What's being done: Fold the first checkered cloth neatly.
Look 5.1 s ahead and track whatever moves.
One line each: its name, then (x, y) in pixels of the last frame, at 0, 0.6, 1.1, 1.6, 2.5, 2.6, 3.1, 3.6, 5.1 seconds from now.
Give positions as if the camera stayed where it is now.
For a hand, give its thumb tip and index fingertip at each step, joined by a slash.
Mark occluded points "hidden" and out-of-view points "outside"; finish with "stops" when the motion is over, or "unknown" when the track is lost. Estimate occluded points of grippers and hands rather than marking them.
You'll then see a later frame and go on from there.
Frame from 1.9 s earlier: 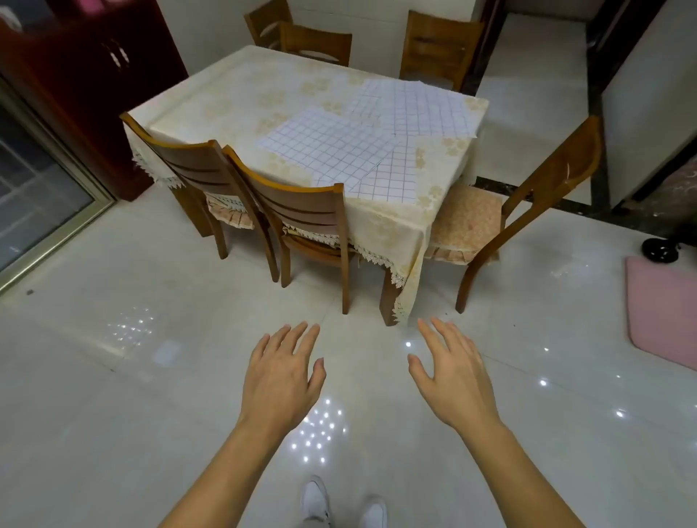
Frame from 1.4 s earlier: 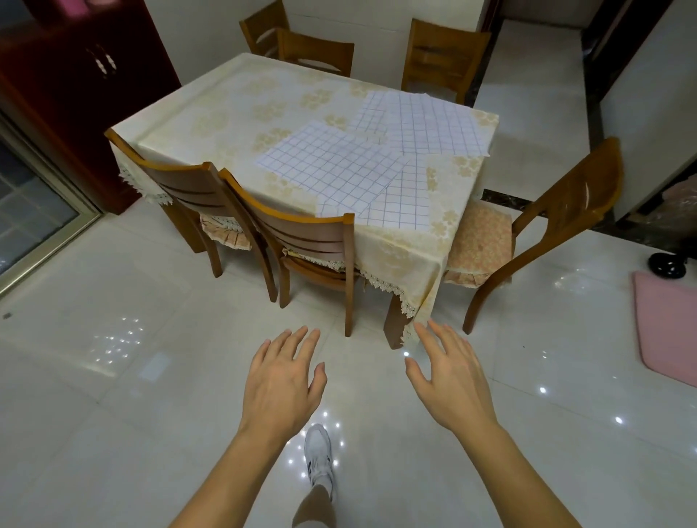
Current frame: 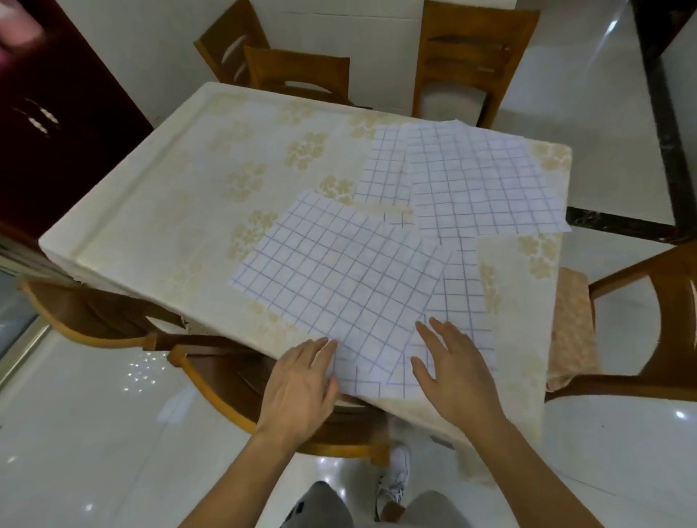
white checkered cloth: (342, 278) (342, 278) (342, 278) (339, 277) (330, 279) (324, 283) (324, 291) (342, 291) (334, 285)
left hand: (333, 377)/(330, 352) (286, 333)/(305, 314) (282, 320)/(305, 300) (277, 310)/(301, 300) (251, 308)/(270, 301) (246, 317)/(266, 310) (245, 307)/(262, 298) (285, 259)/(295, 250) (317, 289)/(317, 263)
right hand: (415, 359)/(421, 327) (351, 342)/(360, 316) (312, 340)/(320, 311) (314, 338)/(320, 316) (366, 381)/(353, 341) (365, 386)/(353, 349) (377, 347)/(373, 328) (390, 271)/(390, 263) (333, 287)/(358, 263)

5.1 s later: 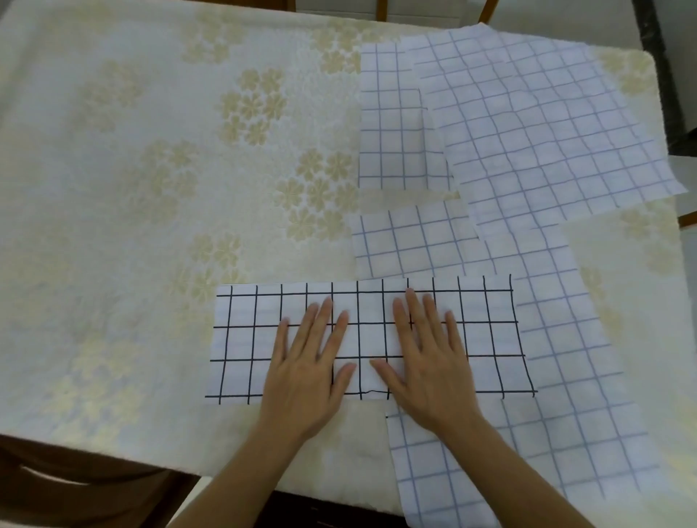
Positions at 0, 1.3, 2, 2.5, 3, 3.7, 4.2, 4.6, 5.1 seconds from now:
white checkered cloth: (368, 340) (369, 340) (373, 340) (394, 354) (396, 354) (399, 344) (410, 346) (406, 340) (330, 349)
left hand: (349, 361)/(337, 314) (312, 333)/(293, 286) (375, 340)/(374, 283) (484, 345)/(520, 333) (506, 339)/(520, 336) (500, 331)/(513, 329) (508, 327)/(530, 325) (512, 304)/(519, 308) (366, 290)/(410, 300)
right hand: (378, 356)/(405, 304) (452, 333)/(483, 287) (469, 350)/(502, 305) (522, 382)/(542, 364) (523, 366)/(534, 356) (522, 354)/(521, 349) (540, 357)/(545, 341) (532, 345)/(530, 338) (405, 365)/(408, 333)

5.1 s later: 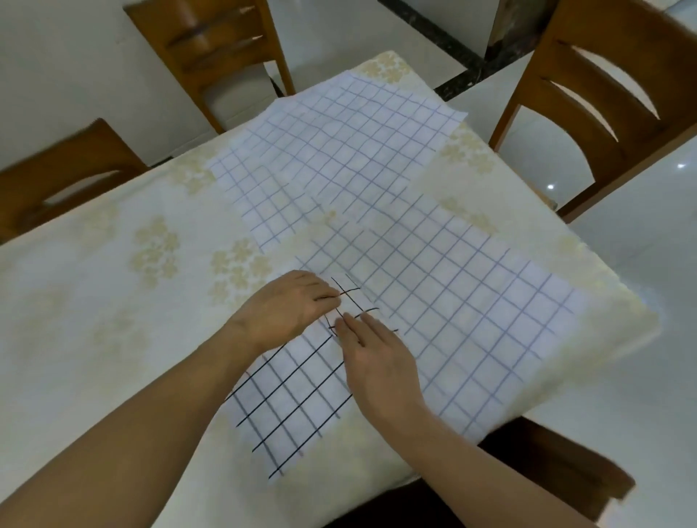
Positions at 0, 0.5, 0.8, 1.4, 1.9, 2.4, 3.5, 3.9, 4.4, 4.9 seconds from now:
white checkered cloth: (308, 376) (290, 385) (289, 384) (281, 388) (293, 386) (295, 387) (292, 387) (289, 399) (299, 404) (300, 391)
left hand: (304, 318)/(334, 302) (222, 394)/(253, 374) (217, 413)/(244, 393) (238, 405)/(250, 377) (290, 394)/(259, 365) (304, 410)/(265, 387) (281, 408)/(249, 379) (302, 387)/(317, 359) (327, 347)/(339, 342) (320, 340)/(337, 334)
right hand: (359, 347)/(345, 325) (269, 441)/(257, 404) (260, 463)/(248, 423) (271, 414)/(275, 387) (298, 366)/(301, 314) (309, 394)/(302, 337) (321, 368)/(317, 320) (350, 377)/(363, 343) (355, 361)/(359, 348) (359, 343)/(356, 342)

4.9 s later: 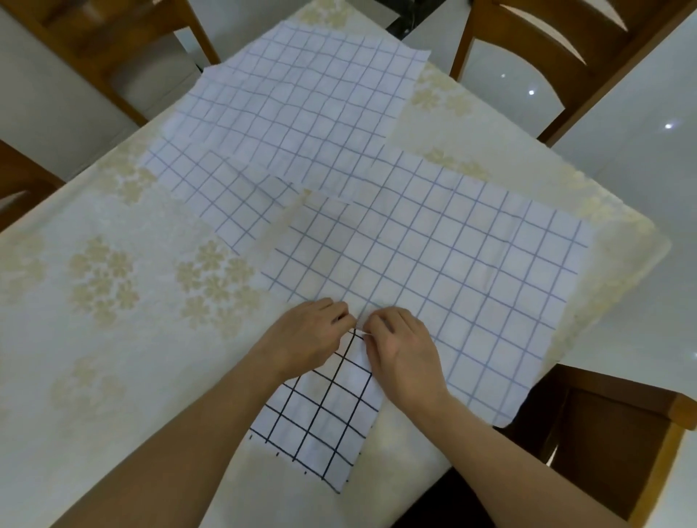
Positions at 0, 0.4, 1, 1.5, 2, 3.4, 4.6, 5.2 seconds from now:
white checkered cloth: (321, 403) (339, 357) (324, 373) (325, 376) (316, 372) (313, 372) (315, 375) (318, 380)
left hand: (328, 340)/(345, 329) (326, 303)/(349, 284) (285, 387)/(315, 360) (287, 408)/(311, 381) (265, 398)/(295, 375) (316, 377)/(316, 331) (308, 378)/(303, 330) (270, 362)/(261, 342)
right hand: (375, 333)/(370, 333) (378, 302)/(376, 296) (348, 397)/(326, 369) (357, 420)/(338, 389) (346, 422)/(326, 395) (287, 381)/(322, 331) (314, 403)/(342, 349) (375, 412)/(384, 397)

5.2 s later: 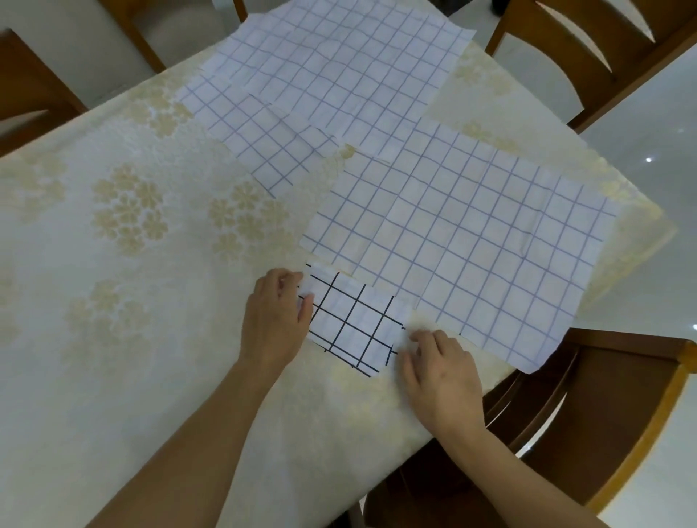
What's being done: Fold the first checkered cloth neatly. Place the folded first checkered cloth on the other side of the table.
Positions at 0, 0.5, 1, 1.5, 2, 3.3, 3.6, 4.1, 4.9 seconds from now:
white checkered cloth: (352, 319) (351, 321) (347, 323) (333, 343) (379, 396) outside outside outside hidden
left hand: (306, 298)/(296, 280) (309, 291)/(293, 286) (299, 303)/(294, 309) (274, 360)/(287, 353) (302, 430)/(326, 459) outside outside unknown
right hand: (407, 350)/(414, 340) (391, 327)/(398, 336) (397, 322)/(400, 331) (389, 302)/(387, 325) (423, 320)/(429, 348) outside outside outside outside

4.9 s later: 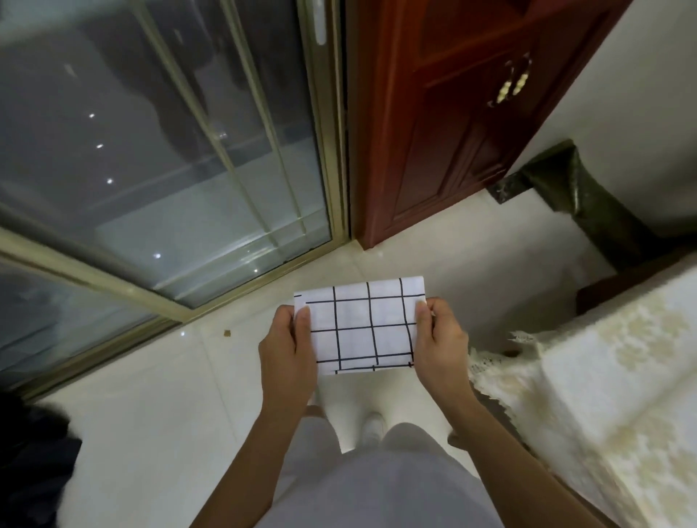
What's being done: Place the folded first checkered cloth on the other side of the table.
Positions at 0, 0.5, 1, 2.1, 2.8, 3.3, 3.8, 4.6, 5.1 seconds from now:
white checkered cloth: (362, 326) (385, 194) (455, 180) outside outside outside outside outside outside
left hand: (301, 311)/(307, 330) (353, 161)/(348, 172) (439, 143)/(428, 149) outside outside outside outside outside outside
right hand: (423, 304)/(418, 320) (440, 207)/(428, 224) (501, 209)/(483, 221) outside outside outside outside outside outside

